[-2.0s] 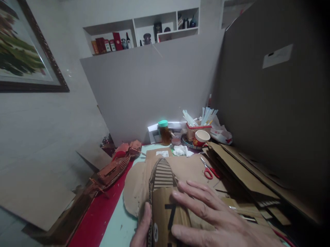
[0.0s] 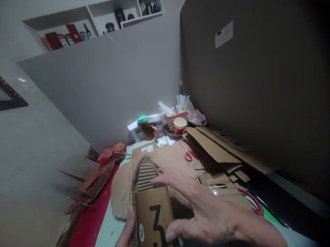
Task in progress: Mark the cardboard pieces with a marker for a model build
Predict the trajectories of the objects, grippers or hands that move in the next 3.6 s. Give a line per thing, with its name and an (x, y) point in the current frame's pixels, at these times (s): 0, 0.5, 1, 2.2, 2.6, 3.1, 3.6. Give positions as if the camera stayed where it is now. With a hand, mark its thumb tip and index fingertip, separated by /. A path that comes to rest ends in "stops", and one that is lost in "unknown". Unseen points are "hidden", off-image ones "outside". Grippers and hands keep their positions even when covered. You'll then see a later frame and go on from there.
cardboard sheet printed with a 3: (154, 218) (154, 196) (172, 166) (165, 191) (157, 188) (167, 187) (168, 218)
cardboard model boat hull: hidden hidden (137, 181) (136, 169) stops
right hand: (160, 244)/(152, 182) (183, 185)/(177, 175) (183, 150)/(184, 156) (175, 162)/(168, 171) (169, 179)/(180, 193) (172, 167)/(182, 181) (159, 178)/(171, 193)

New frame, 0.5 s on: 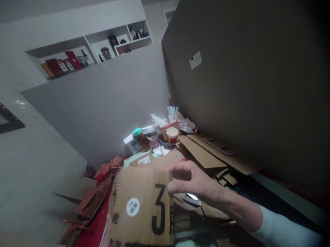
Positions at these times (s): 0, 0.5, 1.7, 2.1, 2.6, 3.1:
cardboard sheet printed with a 3: (142, 206) (161, 177) (156, 202) (148, 199) (158, 198) (159, 228)
cardboard model boat hull: hidden (133, 195) (130, 183) stops
right hand: (166, 194)/(163, 184) (169, 161)/(172, 167) (163, 173)/(159, 182) (157, 190)/(169, 202) (161, 177)/(172, 191) (150, 190)/(162, 204)

